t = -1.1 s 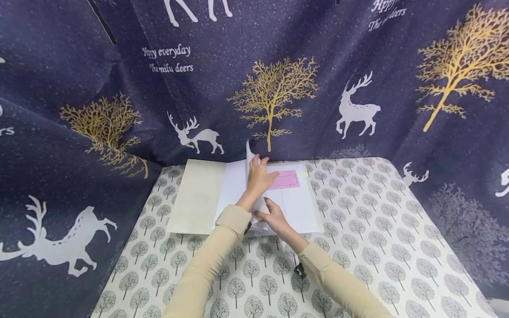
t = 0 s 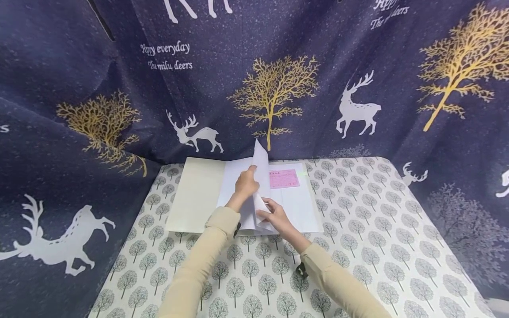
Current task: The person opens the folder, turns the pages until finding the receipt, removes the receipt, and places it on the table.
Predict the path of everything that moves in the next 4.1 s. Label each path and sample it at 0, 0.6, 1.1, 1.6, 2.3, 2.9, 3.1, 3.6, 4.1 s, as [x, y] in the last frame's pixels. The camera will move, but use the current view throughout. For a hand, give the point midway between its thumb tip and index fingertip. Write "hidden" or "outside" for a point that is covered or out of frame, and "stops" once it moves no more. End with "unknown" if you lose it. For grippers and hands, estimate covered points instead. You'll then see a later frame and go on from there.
white paper pages: [261, 184] [253, 193] [244, 194] stops
pink receipt: [282, 178] [282, 178] [282, 178] [282, 178] [282, 178] [274, 173] [274, 173] [274, 172] hidden
left hand: [254, 174] [246, 189] [239, 193] [236, 198] stops
right hand: [257, 206] [264, 205] [276, 200] [287, 193] [297, 183] stops

